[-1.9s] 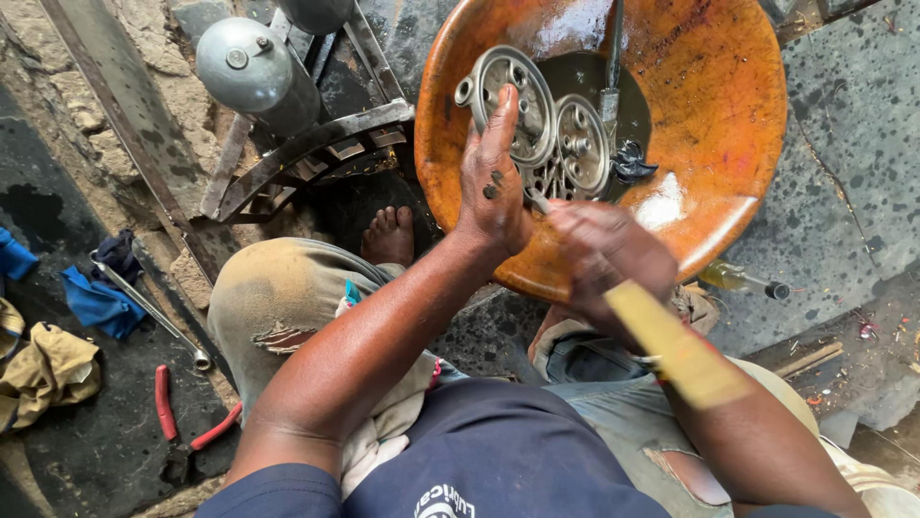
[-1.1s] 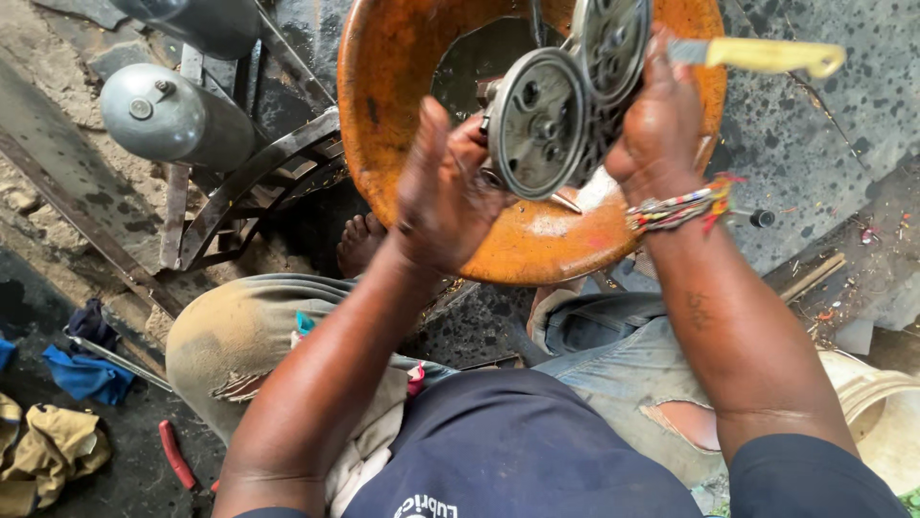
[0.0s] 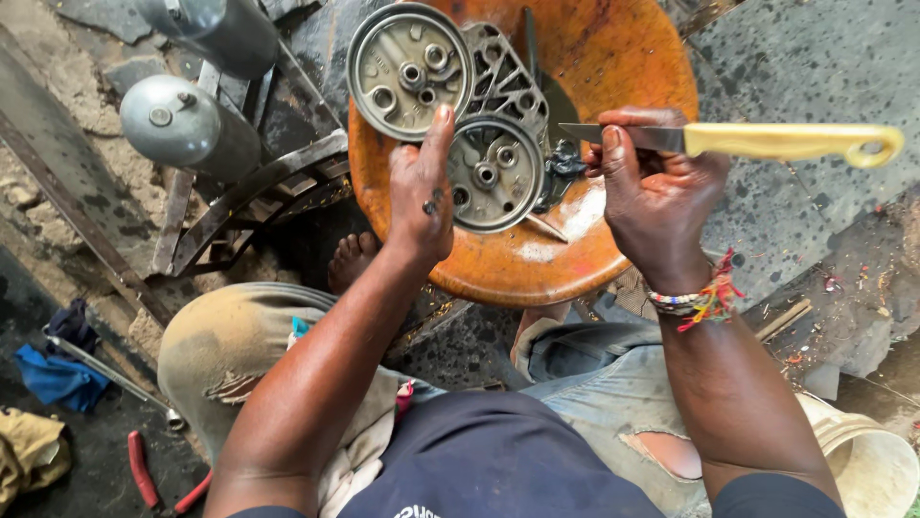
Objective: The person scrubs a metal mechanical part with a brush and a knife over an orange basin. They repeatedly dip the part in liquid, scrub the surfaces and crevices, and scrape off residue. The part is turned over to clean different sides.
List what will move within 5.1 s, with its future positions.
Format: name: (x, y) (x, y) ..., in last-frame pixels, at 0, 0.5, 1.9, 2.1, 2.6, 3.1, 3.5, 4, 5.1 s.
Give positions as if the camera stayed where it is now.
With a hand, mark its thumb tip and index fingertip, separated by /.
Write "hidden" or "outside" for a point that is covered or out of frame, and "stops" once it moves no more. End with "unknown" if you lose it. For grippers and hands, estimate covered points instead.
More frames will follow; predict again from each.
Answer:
metal twin filter head: (460, 115) (486, 120) (484, 125) (473, 123) (472, 124) (469, 125) (466, 127) (472, 123) (489, 132)
yellow-handled knife: (719, 140) (659, 121) (548, 295) (525, 304) (701, 141) (697, 110) (687, 124) (639, 170) (673, 98)
left hand: (442, 115)/(458, 112) (484, 137)/(491, 137) (467, 136)/(490, 155) (454, 131)/(478, 152) (458, 134)/(469, 155) (458, 137)/(472, 147) (444, 138)/(462, 150) (464, 139)/(472, 159) (484, 149)/(489, 155)
right hand: (606, 131)/(606, 122) (584, 136)/(580, 130) (488, 230)/(482, 220) (485, 258)/(477, 233) (600, 130)/(593, 131) (607, 117)/(589, 117) (622, 117)/(606, 113) (585, 140)/(582, 135) (589, 130)/(576, 133)

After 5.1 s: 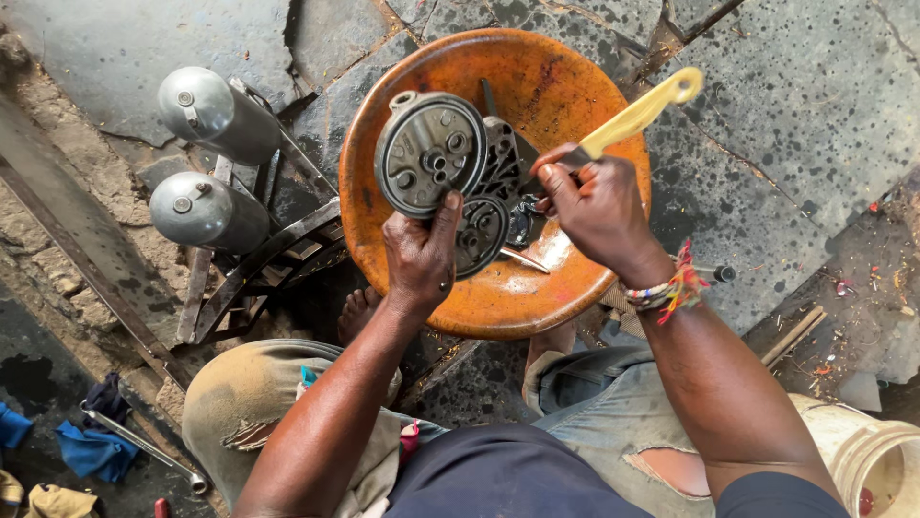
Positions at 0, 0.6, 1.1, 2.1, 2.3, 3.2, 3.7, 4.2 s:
metal twin filter head: (460, 181) (434, 178) (442, 182) (441, 182) (458, 185) (441, 177) stops
yellow-handled knife: (611, 134) (601, 161) (603, 201) (596, 181) (564, 147) (584, 185) (645, 145) (538, 255)
left hand: (456, 196)/(464, 200) (418, 188)/(434, 187) (427, 190)/(442, 194) (431, 191)/(442, 187) (451, 196)/(455, 197) (435, 192)/(448, 190) (418, 190)/(431, 184) (435, 187)/(447, 194)
right hand: (544, 169)/(535, 173) (563, 159)/(544, 158) (539, 182)/(537, 169) (534, 179)/(533, 171) (531, 175)/(529, 172) (536, 170)/(532, 165) (562, 155)/(548, 154) (520, 213)/(513, 181)

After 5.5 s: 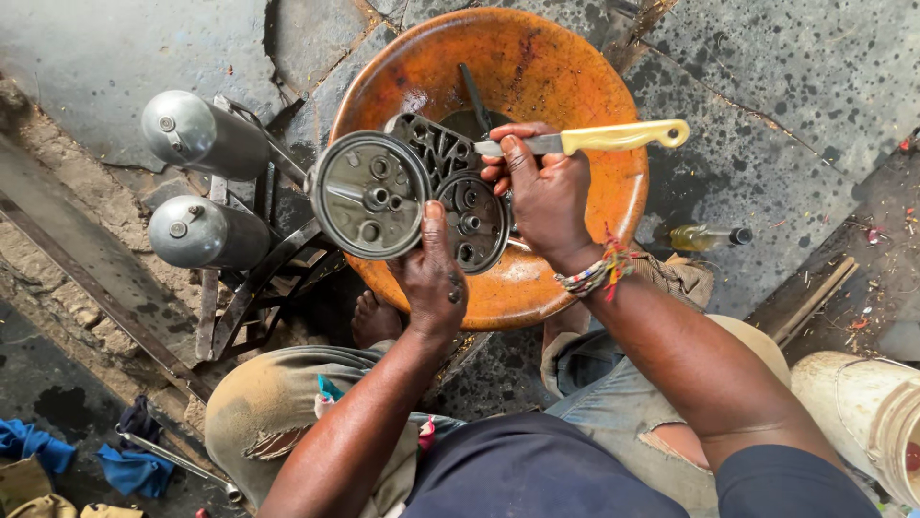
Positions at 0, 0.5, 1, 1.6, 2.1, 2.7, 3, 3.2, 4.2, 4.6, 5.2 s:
metal twin filter head: (420, 196) (423, 187) (443, 168) (417, 181) (442, 187) (427, 178) (420, 174) (417, 179) (424, 179) (429, 180) (421, 180)
yellow-handled knife: (579, 140) (594, 125) (486, 323) (621, 152) (571, 129) (585, 150) (588, 112) (627, 111) (570, 198) (607, 118) (595, 165)
left hand: (433, 210)/(445, 210) (424, 202)/(429, 183) (430, 182)/(451, 208) (407, 191)/(427, 189) (437, 203)/(443, 197) (425, 194)/(429, 184) (416, 189)/(412, 170) (416, 191)/(413, 174) (427, 193)/(431, 184) (433, 198)/(438, 193) (423, 196)/(427, 190)
right hand: (505, 138)/(497, 135) (527, 129)/(512, 123) (431, 268)/(418, 246) (532, 154)/(524, 146) (513, 167)/(512, 166) (520, 154)/(514, 159) (536, 142)/(520, 150) (536, 141)/(523, 145) (513, 169)/(510, 162) (530, 143)/(516, 154) (517, 162)/(512, 155)

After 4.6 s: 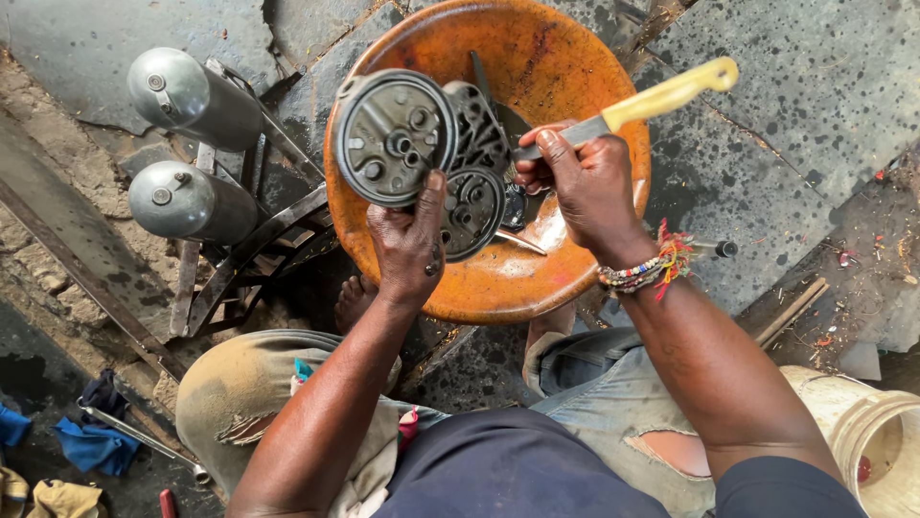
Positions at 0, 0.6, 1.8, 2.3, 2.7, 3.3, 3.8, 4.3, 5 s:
yellow-handled knife: (621, 114) (609, 160) (624, 94) (631, 106) (545, 188) (570, 126) (627, 137) (626, 143) (609, 135)
left hand: (437, 182)/(442, 178) (427, 180)/(431, 175) (419, 175)/(423, 166) (419, 176)/(414, 159) (444, 181)/(445, 175) (416, 176)/(413, 157) (423, 182)/(419, 173) (440, 213)/(436, 179) (428, 187)/(436, 172)
right hand: (541, 134)/(525, 144) (529, 151)/(524, 143) (556, 123)/(535, 135) (548, 139)/(533, 145) (512, 175)/(510, 168) (524, 156)/(509, 171) (545, 135)/(530, 127) (539, 134)/(528, 129) (551, 124)/(535, 116)

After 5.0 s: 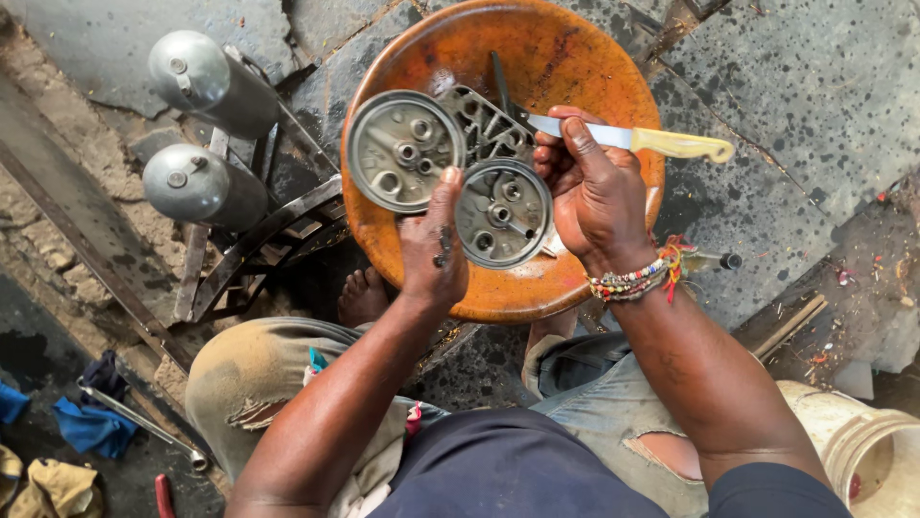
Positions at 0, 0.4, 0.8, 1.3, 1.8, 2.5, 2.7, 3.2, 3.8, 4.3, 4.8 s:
metal twin filter head: (457, 173) (467, 170) (458, 165) (462, 175) (458, 174) (476, 187) (475, 189) (470, 182) (470, 182) (472, 181) (462, 182)
yellow-handled knife: (632, 140) (562, 284) (563, 289) (689, 150) (669, 180) (590, 223) (613, 205) (564, 224) (640, 136) (616, 179) (554, 262)
left hand: (447, 181)/(456, 167) (461, 176)/(474, 176) (449, 172)/(456, 165) (461, 182)/(462, 169) (450, 180)/(449, 162) (482, 192)/(477, 185) (483, 189)/(480, 186) (478, 187)/(474, 183) (470, 189)/(471, 184) (472, 184)/(473, 181) (462, 187)/(465, 179)
right hand: (575, 126)/(559, 117) (486, 228)/(479, 212) (497, 242)/(482, 224) (591, 141)/(590, 130) (571, 167)/(569, 158) (542, 178)/(535, 160) (548, 178)/(542, 163) (532, 196)/(524, 172) (553, 154)/(544, 149) (546, 159)/(544, 148) (530, 202)/(519, 179)

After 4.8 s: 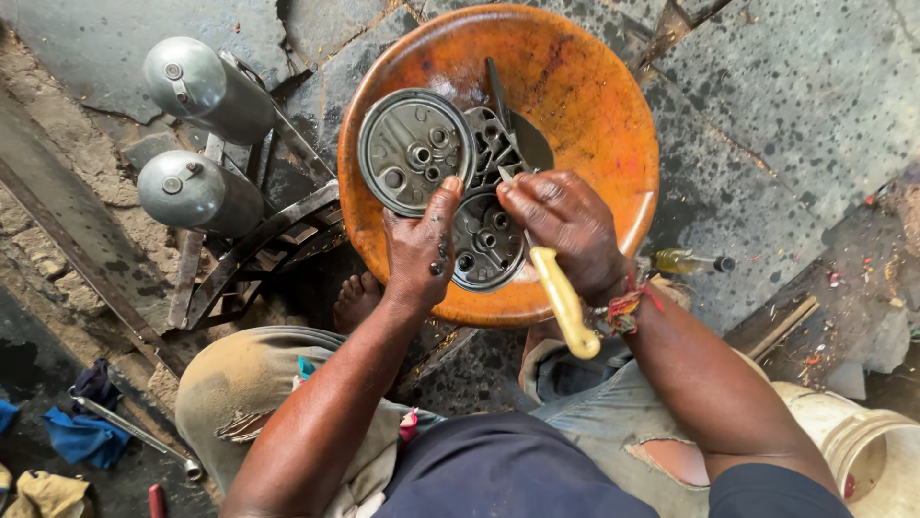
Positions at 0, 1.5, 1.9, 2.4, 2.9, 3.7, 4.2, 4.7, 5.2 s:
metal twin filter head: (454, 184) (460, 180) (473, 196) (528, 173) (452, 139) (480, 153) (469, 134) (455, 146) (450, 138)
yellow-handled knife: (546, 265) (596, 203) (637, 138) (624, 147) (572, 131) (562, 188) (584, 171) (573, 174) (578, 162)
left hand: (454, 190)/(457, 181) (462, 189)/(460, 181) (474, 197)/(478, 189) (500, 248)/(504, 174) (431, 198)/(444, 170) (451, 205)/(457, 185) (435, 204)/(429, 193) (431, 206)/(425, 191) (422, 199)/(422, 179)
right hand: (522, 204)/(510, 181) (535, 170)/(533, 163) (559, 155)/(555, 152) (564, 155)/(551, 155) (505, 165)/(500, 169) (495, 196)/(496, 192) (502, 180)/(503, 183) (492, 181)/(492, 178) (501, 171)/(500, 169)

